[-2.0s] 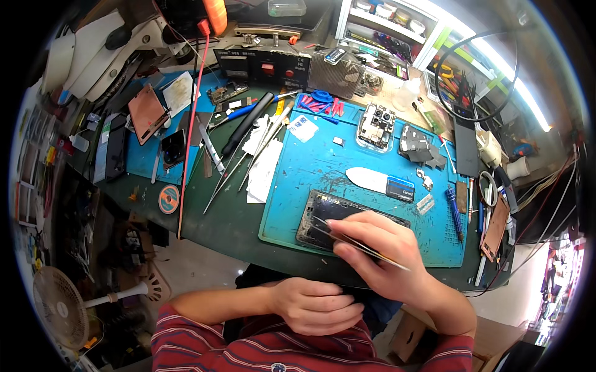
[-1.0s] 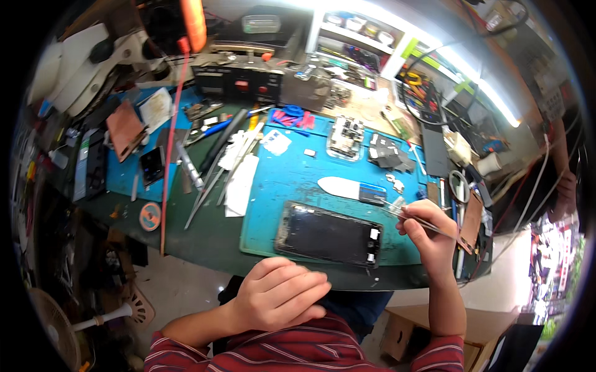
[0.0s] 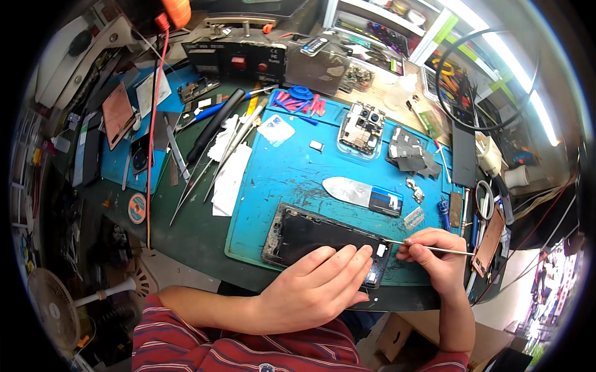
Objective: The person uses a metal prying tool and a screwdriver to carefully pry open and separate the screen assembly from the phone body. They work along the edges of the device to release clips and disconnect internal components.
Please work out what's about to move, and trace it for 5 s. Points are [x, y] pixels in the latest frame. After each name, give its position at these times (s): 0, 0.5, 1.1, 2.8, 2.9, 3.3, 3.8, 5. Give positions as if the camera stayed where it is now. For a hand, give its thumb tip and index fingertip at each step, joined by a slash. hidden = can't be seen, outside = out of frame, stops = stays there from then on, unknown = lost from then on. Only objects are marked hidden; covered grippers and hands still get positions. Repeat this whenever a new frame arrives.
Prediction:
metal tweezers: [430, 247] [430, 235] [430, 228] [398, 239] [397, 238] [398, 233] [415, 231] [410, 234]
left hand: [359, 294]/[361, 262] [359, 294]/[362, 262] [364, 244]/[376, 229] [347, 210]/[345, 208] [348, 212]/[346, 209] [340, 228]/[346, 216] [332, 213]/[330, 210] [337, 220]/[338, 217]
right hand: [407, 249]/[405, 244] [411, 238]/[404, 236] [409, 230]/[398, 227] [375, 243]/[374, 227] [374, 241]/[373, 225] [377, 235]/[369, 222] [397, 227]/[388, 221] [393, 231]/[384, 222]

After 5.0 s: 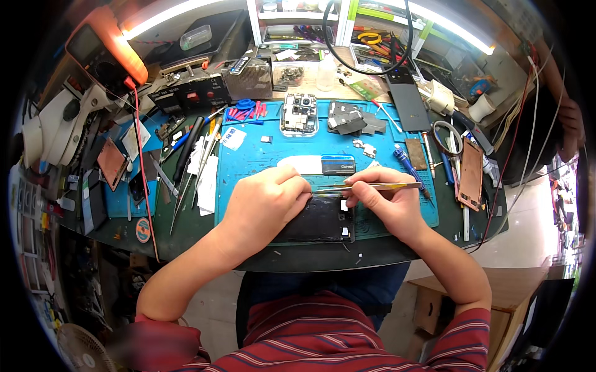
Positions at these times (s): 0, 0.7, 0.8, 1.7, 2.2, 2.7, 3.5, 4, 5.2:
metal tweezers: [371, 187] [375, 188] [386, 190] [361, 238] [333, 199] [333, 195] [338, 197] [329, 201] [323, 277]
left hand: [303, 196]/[302, 192] [300, 199]/[297, 189] [301, 198]/[300, 190] [288, 195]/[284, 191] [277, 181]/[277, 182] [281, 194]/[280, 186] [276, 187]/[274, 186] [208, 179]/[217, 198] [215, 186]/[230, 179]
right hand: [352, 188]/[344, 184] [349, 186]/[341, 164] [362, 186]/[354, 172] [325, 239]/[323, 257] [304, 204]/[306, 193] [307, 193]/[302, 190] [312, 192]/[310, 191] [302, 203]/[302, 194] [306, 273]/[302, 260]

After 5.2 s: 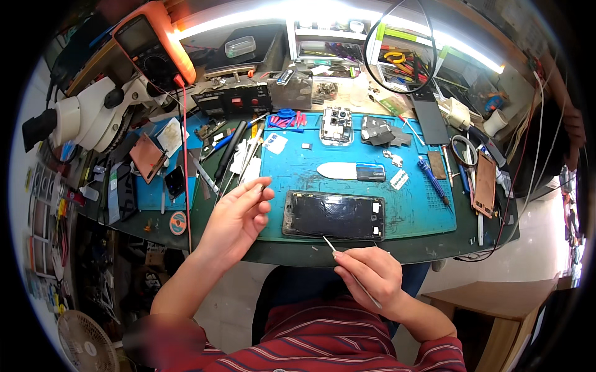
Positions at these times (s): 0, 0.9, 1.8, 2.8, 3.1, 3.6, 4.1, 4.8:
metal tweezers: [353, 273] [379, 246] [380, 213] [389, 206] [383, 207] [383, 208] [382, 209] [438, 206]
left hand: [257, 186]/[270, 180] [254, 194]/[263, 188] [311, 235]/[320, 221] [313, 240]/[321, 223] [313, 239]/[322, 223] [313, 239]/[324, 224] [312, 239]/[322, 223] [285, 228]/[294, 202]
right hand: [337, 270]/[336, 256] [357, 242]/[357, 225] [350, 209]/[349, 205] [358, 208]/[355, 207] [357, 209]/[353, 206] [356, 211]/[353, 208] [353, 211]/[350, 207] [423, 193]/[421, 177]

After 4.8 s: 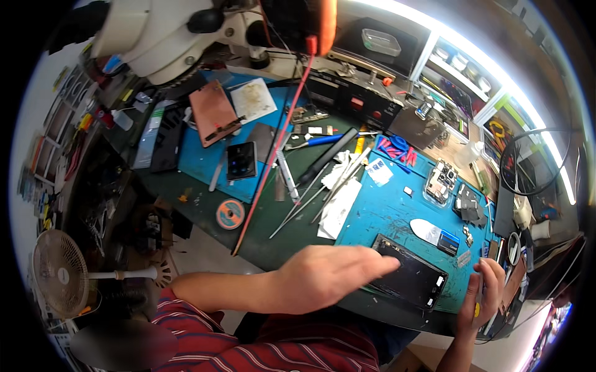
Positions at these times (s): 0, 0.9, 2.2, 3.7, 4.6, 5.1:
black phone frame: [407, 273] [407, 273] [407, 273] [396, 287] stops
green electric rotary tool: hidden hidden [379, 345] [443, 322] [358, 353] [345, 370]
left hand: [363, 272]/[388, 254] [154, 165]/[145, 146] [338, 362]/[367, 348] [348, 313]/[375, 265] [348, 351]/[357, 342] [348, 361]/[357, 358]
right hand: [474, 277]/[481, 264] [492, 300]/[505, 287] [357, 354]/[384, 335] [434, 347]/[453, 319] [336, 353]/[345, 337] outside/[329, 355]

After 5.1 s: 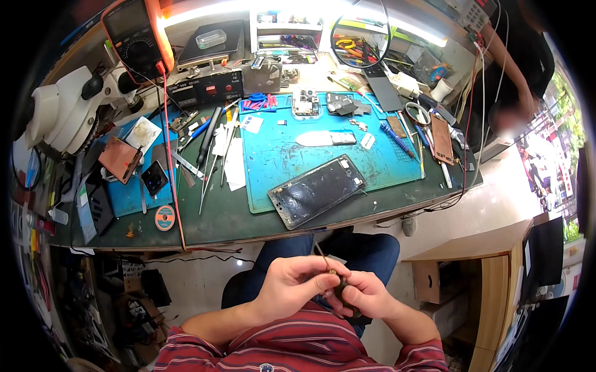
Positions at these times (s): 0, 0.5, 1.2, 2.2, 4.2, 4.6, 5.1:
green electric rotary tool: [343, 290] [401, 228] [398, 194] [393, 199] [410, 220] [389, 206] [380, 216]
left hand: [335, 278]/[342, 271] [307, 239]/[295, 197] [311, 250]/[287, 193] [311, 242]/[286, 190] [248, 239]/[240, 242] [302, 255]/[279, 207] [305, 245]/[273, 187]
right hand: [344, 292]/[323, 290] [398, 251]/[402, 211] [409, 220]/[401, 182] [403, 225]/[396, 187] [407, 253]/[402, 212] [401, 227]/[391, 193] [394, 237]/[383, 203]

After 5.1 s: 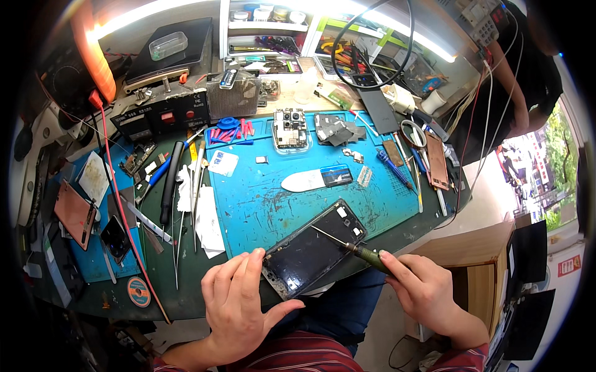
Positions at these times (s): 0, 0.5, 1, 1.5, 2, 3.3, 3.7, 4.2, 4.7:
green electric rotary tool: [378, 261] [379, 258] [372, 266] [362, 271] [364, 273] [349, 284] [348, 290] [355, 283] [351, 338]
right hand: [392, 279]/[383, 251] [392, 278]/[384, 250] [387, 284]/[375, 257] [384, 294]/[369, 266] [383, 297]/[369, 270] [374, 302]/[348, 281] [373, 304]/[348, 284] [369, 303]/[353, 285] [370, 342]/[352, 330]

